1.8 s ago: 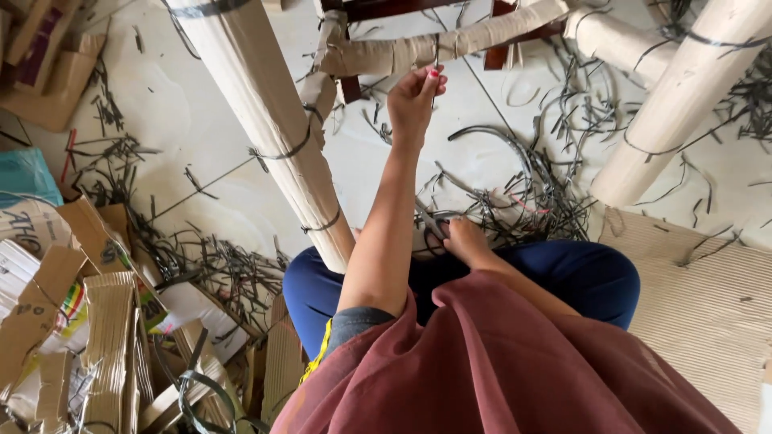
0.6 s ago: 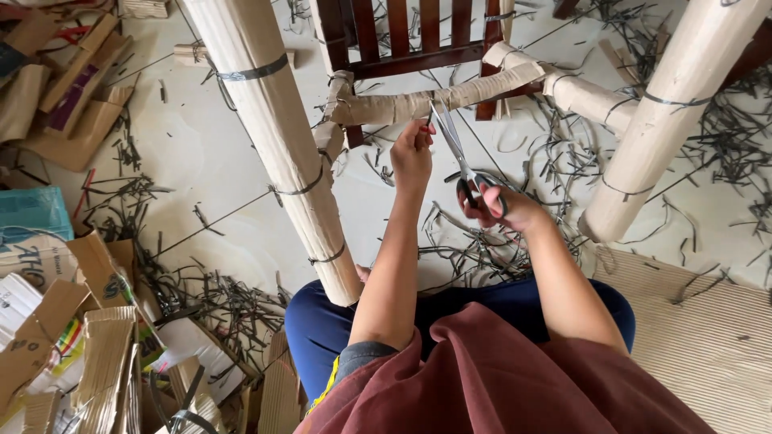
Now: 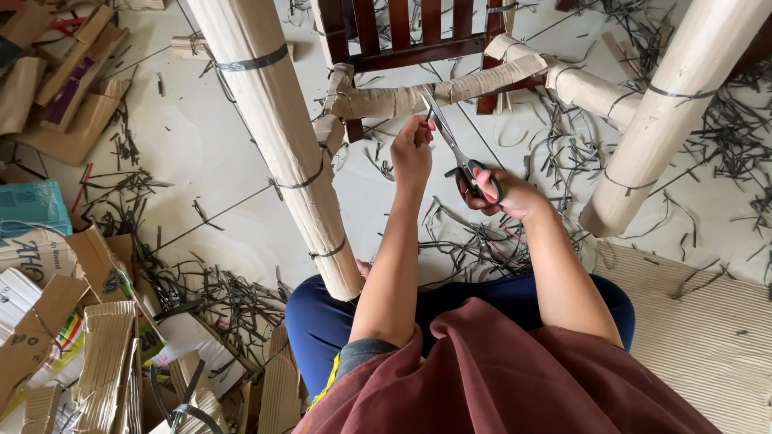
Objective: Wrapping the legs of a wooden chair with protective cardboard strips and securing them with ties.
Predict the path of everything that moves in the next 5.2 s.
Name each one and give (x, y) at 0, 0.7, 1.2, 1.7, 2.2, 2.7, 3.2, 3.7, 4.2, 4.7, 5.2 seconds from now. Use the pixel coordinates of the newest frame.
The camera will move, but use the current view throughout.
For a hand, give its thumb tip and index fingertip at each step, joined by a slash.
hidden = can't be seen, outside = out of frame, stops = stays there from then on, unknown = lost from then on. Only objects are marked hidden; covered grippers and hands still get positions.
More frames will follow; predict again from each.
black-handled scissors: (460, 158) (451, 251) (454, 236) stops
thin black plastic tie strip: hidden (475, 189) (480, 189) (488, 152) (472, 220) (459, 231) (462, 172) (499, 185) (494, 185) (482, 67) (364, 60)
left hand: (422, 127)/(437, 129) (435, 205)/(434, 186) (446, 240)/(447, 229) (452, 245)/(454, 236) (464, 229)/(463, 235) (456, 220)/(457, 222) (443, 213)/(449, 216) (442, 212)/(450, 212) (453, 208)/(462, 211) (452, 220)/(436, 198) (447, 203)/(443, 187)
right hand: (479, 161)/(472, 181) (469, 252)/(479, 252) (497, 194)/(494, 193) (519, 186)/(522, 184) (470, 236)/(476, 236) (460, 275)/(461, 269) (466, 189)/(472, 180) (505, 171)/(505, 171) (491, 196)/(489, 194) (478, 57)/(478, 50) (368, 54)/(372, 54)

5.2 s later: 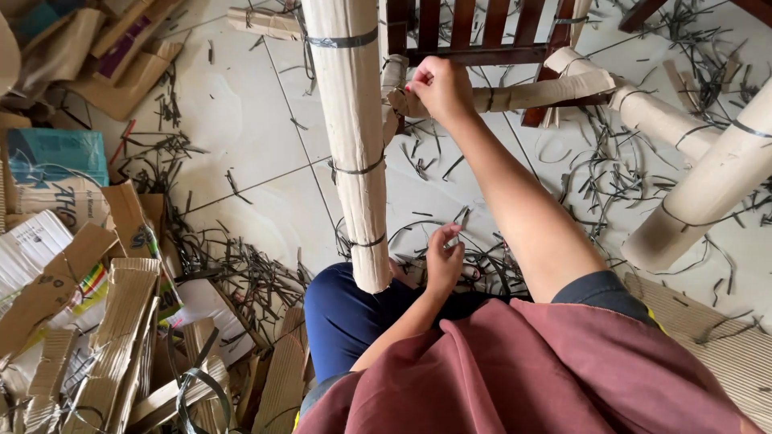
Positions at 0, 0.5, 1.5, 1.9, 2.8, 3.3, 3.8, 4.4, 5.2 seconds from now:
thin black plastic tie strip: (408, 92) (409, 115) (438, 120) (435, 114) (428, 104) (432, 115) (432, 116) (424, 109) (421, 95)
left hand: (461, 246)/(460, 229) (426, 143)/(408, 130) (422, 133)/(436, 135) (429, 119)/(440, 118) (438, 123)/(403, 96) (429, 124)/(425, 126) (430, 122)/(426, 122) (425, 139)/(428, 137) (422, 111)/(422, 94)
right hand: (411, 83)/(415, 85) (406, 85)/(431, 104) (435, 107)/(429, 108) (439, 102)/(432, 109) (436, 99)/(435, 96) (450, 112)/(446, 115) (439, 113)/(433, 113) (435, 79)/(428, 91) (426, 98)/(432, 94)

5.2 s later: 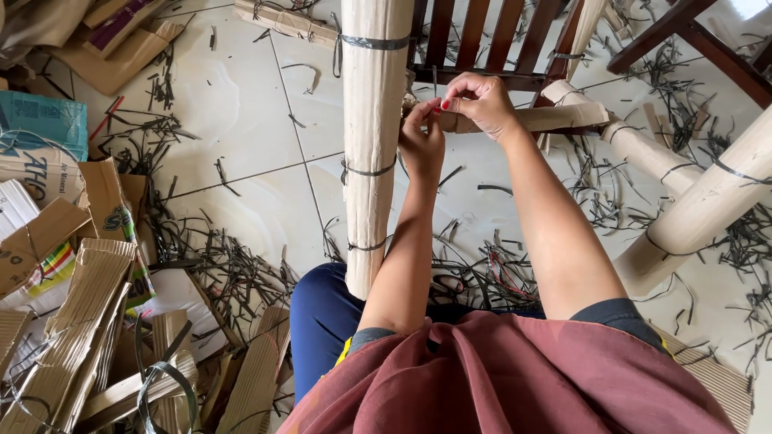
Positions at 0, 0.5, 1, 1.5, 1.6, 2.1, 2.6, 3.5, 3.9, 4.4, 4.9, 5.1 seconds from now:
black-handled scissors: (446, 287) (446, 287) (446, 287) (446, 287) (446, 287) (446, 287) (446, 287) (446, 287) (446, 287) (446, 287) (480, 282) (470, 278)
thin black plastic tie strip: (437, 101) (435, 106) (433, 109) (439, 113) (438, 113) (439, 110) (441, 111) (439, 113) (451, 110) stops
left hand: (434, 117)/(437, 101) (431, 111)/(430, 103) (424, 113)/(407, 95) (443, 132)/(401, 99) (444, 126)/(402, 101) (434, 117)/(432, 108) (440, 121)/(437, 117) (436, 135)/(435, 135) (433, 142)/(433, 134) (479, 240)/(469, 237) (460, 270)/(462, 261) (457, 272)/(459, 263)
right hand: (440, 105)/(446, 102) (441, 105)/(442, 100) (444, 107)/(436, 108) (444, 106)/(440, 107) (441, 106)/(440, 107) (445, 105)/(443, 109) (444, 105)/(441, 111) (446, 97)/(438, 97) (457, 106)/(457, 103) (537, 264)/(533, 257) (475, 292)/(479, 283) (466, 289)/(477, 276)

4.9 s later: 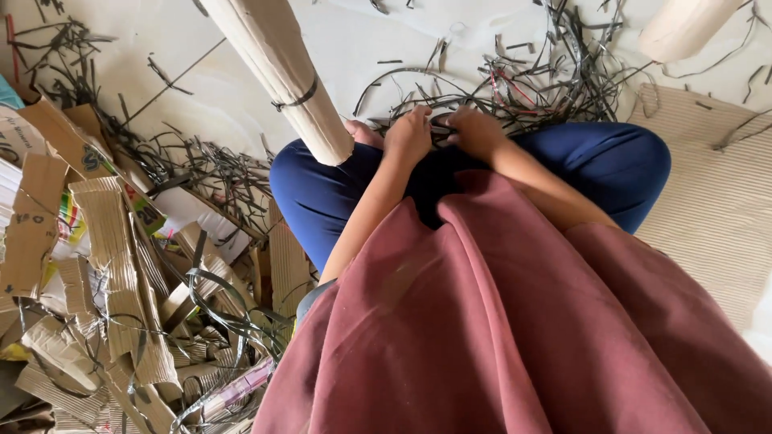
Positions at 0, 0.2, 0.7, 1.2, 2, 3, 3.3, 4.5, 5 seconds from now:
black-handled scissors: (440, 127) (434, 127) (435, 55) outside (419, 12) (407, 46) stops
wide curved black plastic strip: (466, 4) (466, 4) (466, 4) (466, 4) (466, 4) (466, 4) (460, 26) (470, 71) (482, 75)
left hand: (426, 123)/(427, 112) (425, 126)/(425, 115) (414, 126)/(422, 120) (408, 124)/(418, 117) (417, 124)/(427, 114) (426, 136)/(429, 127) (426, 132)/(431, 125) (469, 69)/(467, 60) (488, 69)/(484, 65)
right hand: (448, 139)/(452, 129) (444, 141)/(451, 122) (436, 83)/(455, 80) outside (459, 15)/(452, 29) (498, 72)/(513, 55) (491, 69)/(487, 52) (471, 68)/(471, 68) (485, 73)/(488, 77)

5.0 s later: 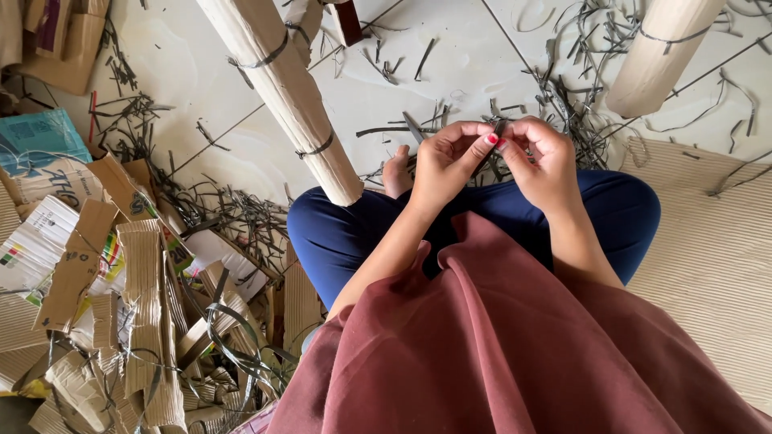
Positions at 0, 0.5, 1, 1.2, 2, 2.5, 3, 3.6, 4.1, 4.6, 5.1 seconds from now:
wide curved black plastic strip: (498, 130) (495, 127) (497, 132) (496, 130) (496, 153) (499, 150) (499, 154) (495, 154) (494, 152) (499, 134) (499, 121)
left hand: (499, 135)/(496, 130) (491, 134)/(494, 133) (496, 135)/(495, 128) (498, 135)/(498, 104) (499, 139)/(497, 135) (506, 141)/(502, 136) (507, 140)/(504, 134) (505, 137)/(502, 132) (504, 136)/(506, 129) (447, 111)/(458, 110) (480, 151)/(482, 133)
right hand: (497, 138)/(500, 141) (497, 133)/(510, 116) (505, 129)/(512, 126) (509, 132)/(514, 131) (510, 141)/(516, 138) (512, 147)/(522, 143) (508, 147)/(526, 132) (513, 141)/(523, 138) (510, 135)/(523, 145) (547, 122)/(558, 125) (588, 90)/(593, 87)

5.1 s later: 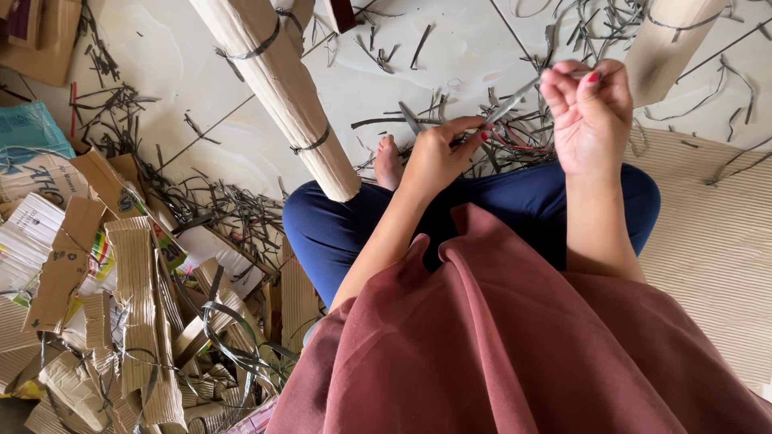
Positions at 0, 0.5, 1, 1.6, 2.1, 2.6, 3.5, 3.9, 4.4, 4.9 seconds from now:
wide curved black plastic strip: (507, 106) (514, 100) (518, 80) (484, 100) (484, 106) (496, 107) (504, 111) (502, 116) (477, 108) (454, 97)
left hand: (477, 140)/(480, 122) (480, 134)/(479, 121) (410, 161)/(404, 157) (482, 116)/(479, 102) (479, 115)/(485, 110) (489, 120)/(486, 113) (495, 119)/(494, 119) (496, 113)/(500, 122) (477, 101)/(481, 108) (447, 91)/(451, 97)
right hand: (589, 76)/(593, 72) (490, 108)/(488, 122) (519, 83)/(508, 96) (491, 118)/(487, 122) (493, 113)/(492, 106) (503, 121)/(501, 121) (510, 119)/(506, 122) (510, 115)/(507, 116) (526, 105)/(521, 100) (501, 123)/(510, 146)

